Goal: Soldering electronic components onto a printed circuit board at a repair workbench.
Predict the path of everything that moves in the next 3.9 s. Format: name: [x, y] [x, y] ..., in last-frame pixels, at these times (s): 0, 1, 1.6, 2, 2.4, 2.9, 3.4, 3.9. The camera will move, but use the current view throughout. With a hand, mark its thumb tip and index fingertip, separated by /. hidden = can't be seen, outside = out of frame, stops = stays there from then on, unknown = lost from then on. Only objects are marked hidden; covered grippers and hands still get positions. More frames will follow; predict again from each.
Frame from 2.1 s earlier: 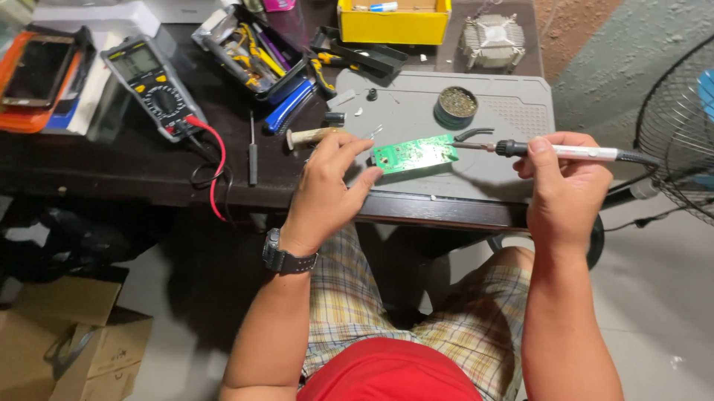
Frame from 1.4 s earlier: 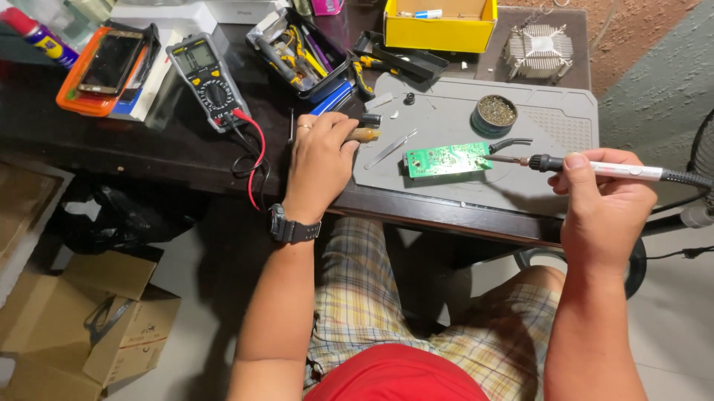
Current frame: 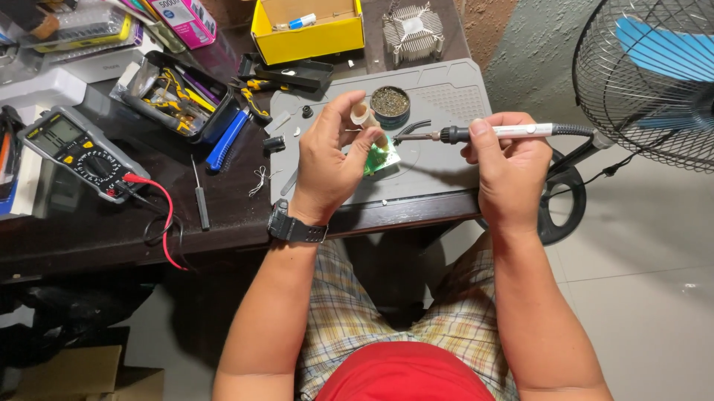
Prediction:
white and black soldering iron: [477, 134] [478, 134] [475, 136] [476, 134] [451, 77] [440, 76] [488, 113] [513, 133]
green circuit board: [366, 159] [366, 159] [366, 159] [366, 159] [369, 159] [375, 156] [393, 160] [392, 159]
amber flux syringe: [370, 125] [346, 117] [274, 161] [257, 156] [262, 169] stops
left hand: [376, 130]/[358, 93] [353, 119]/[329, 89] [270, 171]/[254, 177] [273, 180]/[277, 158] [367, 177]/[355, 146] [376, 175]/[353, 160] [368, 182]/[358, 156] [366, 181]/[358, 150]
right hand: [477, 120]/[479, 125] [476, 121]/[478, 126] [471, 125]/[477, 129] [475, 121]/[479, 126] [443, 72]/[452, 73] [432, 67]/[442, 70] [484, 105]/[498, 106] [508, 126]/[520, 122]

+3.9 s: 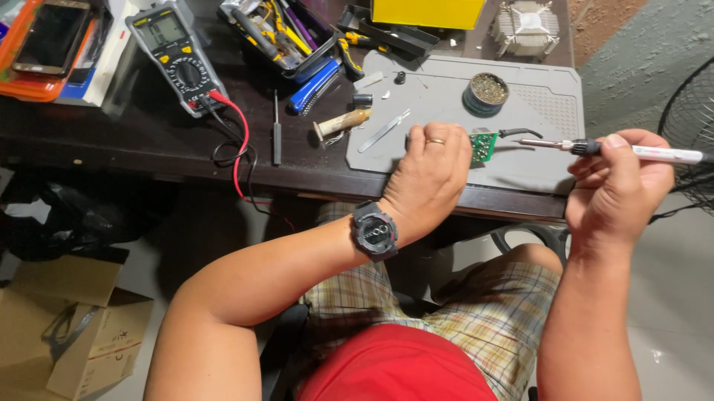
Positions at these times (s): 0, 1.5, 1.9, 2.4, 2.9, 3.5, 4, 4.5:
white and black soldering iron: [611, 149] [574, 147] [573, 145] [573, 146] [573, 145] [580, 146] [569, 146] [565, 146]
green circuit board: [472, 147] [461, 146] [461, 146] [461, 145] [460, 145] [454, 139] stops
left hand: [453, 159]/[453, 127] [440, 146]/[446, 136] [439, 148]/[447, 134] [440, 147]/[447, 134] [439, 148]/[447, 136] [432, 145]/[440, 132] [429, 144]/[439, 137] [436, 147]/[439, 122]
right hand: [609, 141]/[621, 141] [571, 135]/[584, 133] [570, 134]/[583, 133] [571, 134]/[584, 132] [570, 134]/[583, 133] [580, 135]/[595, 132] [564, 135]/[587, 132] [561, 133]/[579, 129]

